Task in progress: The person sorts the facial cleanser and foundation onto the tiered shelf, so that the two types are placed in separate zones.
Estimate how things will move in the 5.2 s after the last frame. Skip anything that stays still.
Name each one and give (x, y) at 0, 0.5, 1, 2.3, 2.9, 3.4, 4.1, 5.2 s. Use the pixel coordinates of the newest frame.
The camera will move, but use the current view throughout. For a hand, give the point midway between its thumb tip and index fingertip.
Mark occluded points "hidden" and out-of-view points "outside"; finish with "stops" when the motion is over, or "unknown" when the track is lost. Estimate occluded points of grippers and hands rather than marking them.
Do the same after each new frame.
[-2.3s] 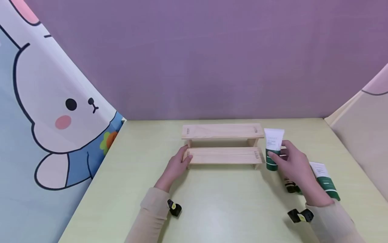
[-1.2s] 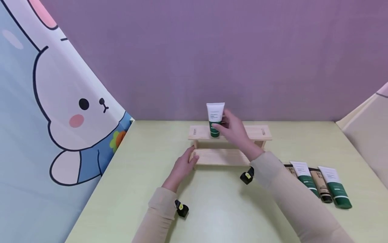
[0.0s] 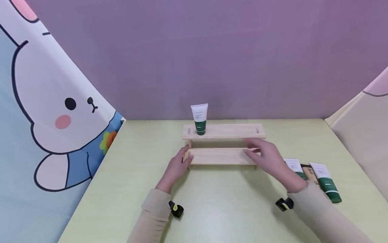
white and green cleanser tube: (296, 169) (296, 169) (297, 175) (286, 158) (267, 144) (243, 128) (222, 120) (222, 121)
right hand: (243, 147) (289, 169) (298, 178) (287, 161) (266, 146) (242, 132) (221, 121) (265, 151)

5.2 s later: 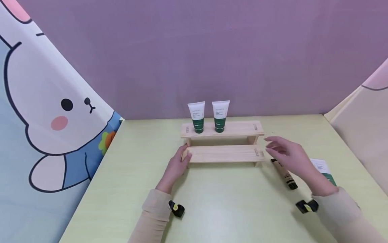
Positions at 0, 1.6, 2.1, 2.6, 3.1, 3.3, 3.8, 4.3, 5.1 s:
white and green cleanser tube: (324, 173) hidden (319, 161) (295, 147) (271, 133) (259, 124) (243, 115) stops

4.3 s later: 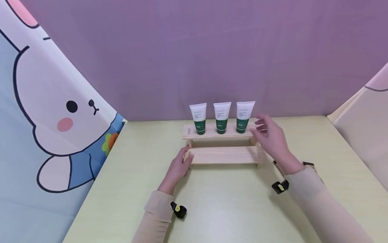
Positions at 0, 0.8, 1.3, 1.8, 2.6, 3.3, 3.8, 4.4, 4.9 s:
beige foundation tube with black cap: (287, 175) (287, 175) (284, 173) (284, 168) (265, 153) (231, 145) (207, 146) stops
right hand: (252, 123) (286, 168) (285, 173) (285, 168) (265, 153) (230, 145) (206, 147) (207, 149) (246, 154)

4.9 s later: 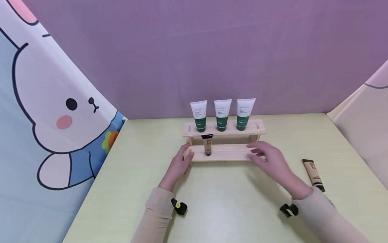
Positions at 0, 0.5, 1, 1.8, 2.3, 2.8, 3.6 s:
beige foundation tube with black cap: (313, 174) (313, 174) (313, 174) (309, 172) (304, 170) (294, 160) (265, 148)
right hand: (247, 151) (293, 161) (315, 170) (310, 172) (305, 169) (292, 160) (266, 149)

